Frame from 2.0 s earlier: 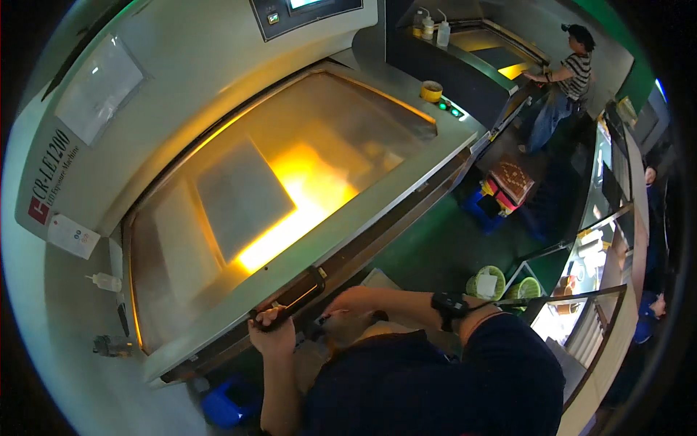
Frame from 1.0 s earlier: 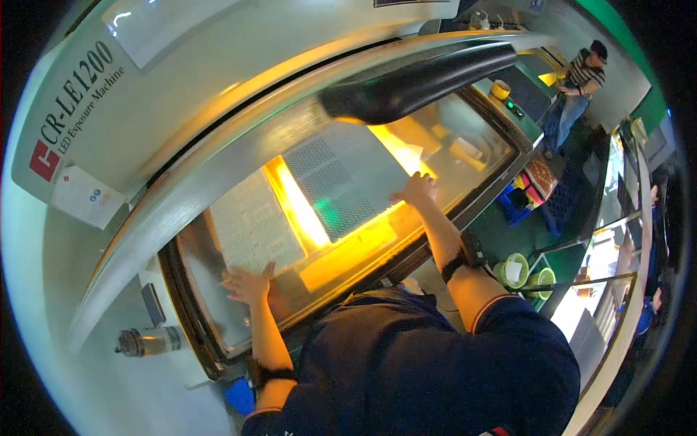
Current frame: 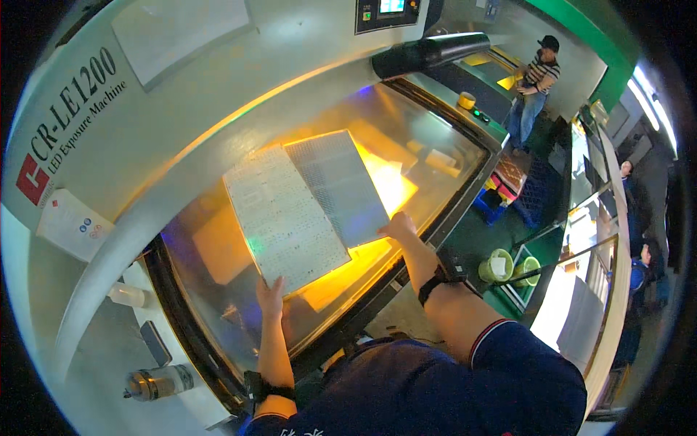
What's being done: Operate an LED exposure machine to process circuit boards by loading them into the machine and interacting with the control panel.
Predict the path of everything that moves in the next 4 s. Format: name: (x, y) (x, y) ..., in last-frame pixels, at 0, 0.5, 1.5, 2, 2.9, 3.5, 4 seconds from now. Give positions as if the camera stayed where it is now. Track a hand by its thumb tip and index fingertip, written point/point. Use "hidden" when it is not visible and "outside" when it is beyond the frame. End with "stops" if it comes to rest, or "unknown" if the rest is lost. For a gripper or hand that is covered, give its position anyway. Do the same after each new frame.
off-white drilled circuit board: (285, 220) (300, 217) (312, 228) (397, 276) (483, 429) outside outside
gray patterned circuit board: (346, 185) (344, 187) (341, 177) (472, 250) (525, 403) (521, 403) (519, 417)
left hand: (277, 279)/(267, 268) (286, 276)/(276, 265) (307, 286)/(290, 272) (338, 315)/(327, 296) (426, 381)/(437, 363) (393, 376)/(381, 375) (377, 348)/(374, 347)
right hand: (377, 231)/(395, 223) (369, 244)/(380, 241) (355, 241)/(371, 242) (427, 309)/(422, 315) outside/(449, 430) outside/(464, 432) outside

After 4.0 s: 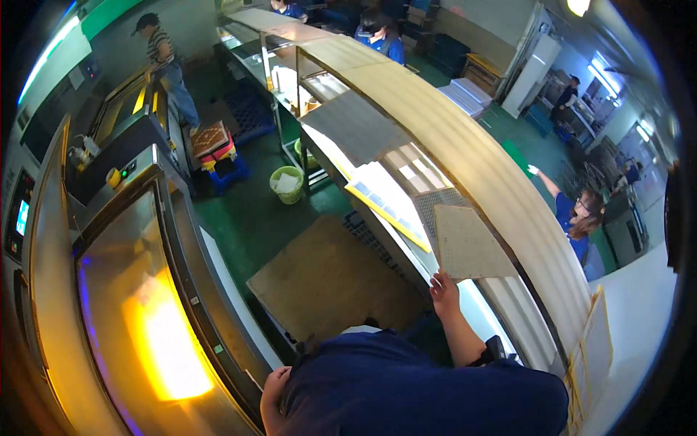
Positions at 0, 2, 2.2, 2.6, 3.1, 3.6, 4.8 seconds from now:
left hand: (290, 369)/(293, 368) (256, 392)/(229, 396) (261, 390)/(235, 393) (262, 392)/(237, 395) (258, 400)/(233, 404) stops

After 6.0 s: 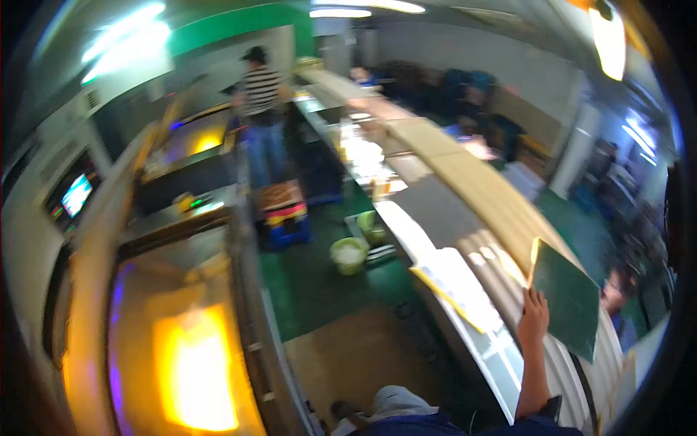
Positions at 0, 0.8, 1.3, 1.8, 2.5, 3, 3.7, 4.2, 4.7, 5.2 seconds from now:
exposure frame lid with black handle: (93, 283) (93, 283) (131, 417) (182, 390) (188, 387) stops
green circuit board: (564, 296) (187, 416) outside stops
yellow squeegee: hidden hidden hidden hidden hidden hidden (327, 277) (265, 338) outside outside
left hand: outside outside/(225, 435) outside (266, 408)/(243, 405) (239, 415)/(216, 422) unknown
right hand: (528, 308)/(527, 290) (257, 413)/(233, 416) (119, 324)/(101, 312) (303, 370)/(299, 363) (324, 380)/(320, 384) (299, 373)/(296, 372) (373, 273)/(372, 275) (280, 287)/(269, 292) (217, 412)/(204, 427) (134, 404)/(128, 416)

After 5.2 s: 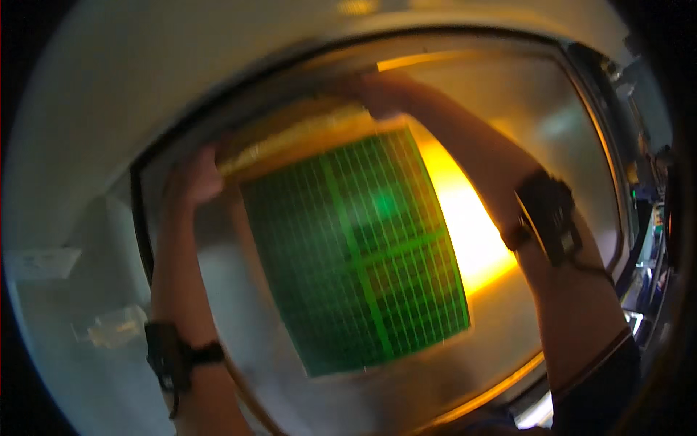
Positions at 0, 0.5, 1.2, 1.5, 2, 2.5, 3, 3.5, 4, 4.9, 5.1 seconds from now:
yellow squeegee: (292, 133) (366, 288) (508, 330) (481, 335) (455, 400) (366, 119) (388, 224) (435, 316) (470, 329) hidden hidden
left hand: (229, 182)/(234, 150) (283, 336)/(285, 296) (494, 406)/(495, 369) (459, 410)/(459, 379) outside/(398, 408) (296, 165)/(304, 126) (321, 275)/(322, 234) (380, 366)/(399, 342) (417, 355)/(426, 334) (486, 352)/(466, 342) (499, 363)/(473, 357)
right hand: (380, 117)/(337, 102) (423, 286)/(403, 266) (620, 215)/(632, 204) (614, 209)/(623, 197) (504, 384)/(494, 373) (440, 114)/(409, 94) (462, 211)/(439, 194) (486, 291)/(469, 279) (519, 328)/(521, 309) unknown

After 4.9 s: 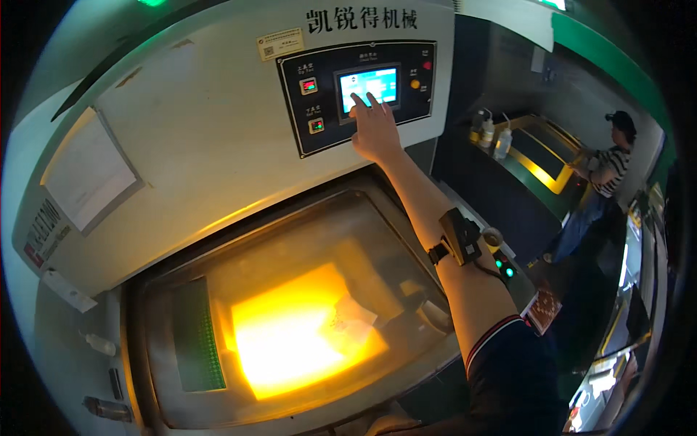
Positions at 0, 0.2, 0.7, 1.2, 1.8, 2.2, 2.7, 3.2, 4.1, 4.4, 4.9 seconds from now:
exposure frame lid with black handle: (294, 316) (294, 316) (277, 350) (239, 390) (147, 372) (125, 368) (124, 388) (180, 356) hidden hidden hidden
green circuit board: (197, 336) (197, 336) (197, 336) (197, 336) (197, 336) (197, 336) (217, 381) (231, 396) hidden hidden hidden
left hand: (290, 428)/(271, 415) (284, 433)/(274, 427) outside unknown
right hand: (360, 131)/(354, 97) (363, 128)/(357, 97) (367, 178)/(336, 169) (404, 293)/(349, 309) outside/(179, 421) outside/(200, 420) outside outside outside outside outside

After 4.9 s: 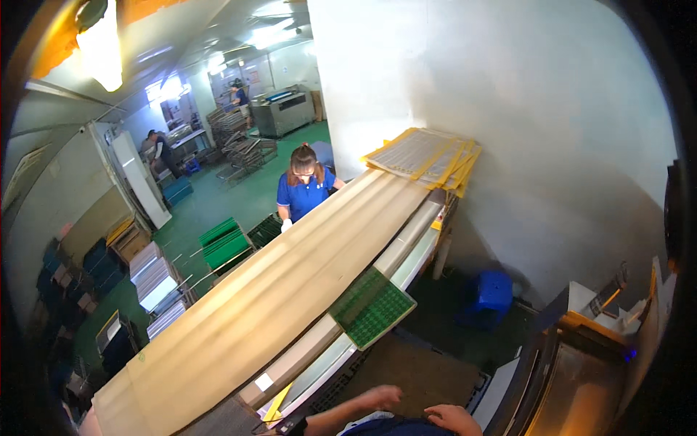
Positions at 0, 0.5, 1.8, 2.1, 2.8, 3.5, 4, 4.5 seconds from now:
beige slotted circuit board: hidden hidden (323, 186) (323, 186) (385, 311) (553, 430) outside (573, 431)
left hand: (395, 395)/(402, 394) (466, 405)/(455, 404) (426, 392)/(427, 398) (381, 405)/(374, 408) (382, 395)/(382, 381) (526, 404)/(528, 404) (524, 432)/(534, 435) (522, 426)/(529, 430)
right hand: (431, 417)/(428, 409) (463, 410)/(457, 408) (448, 403)/(444, 395) (422, 343)/(416, 333) (434, 355)/(427, 355) outside unknown

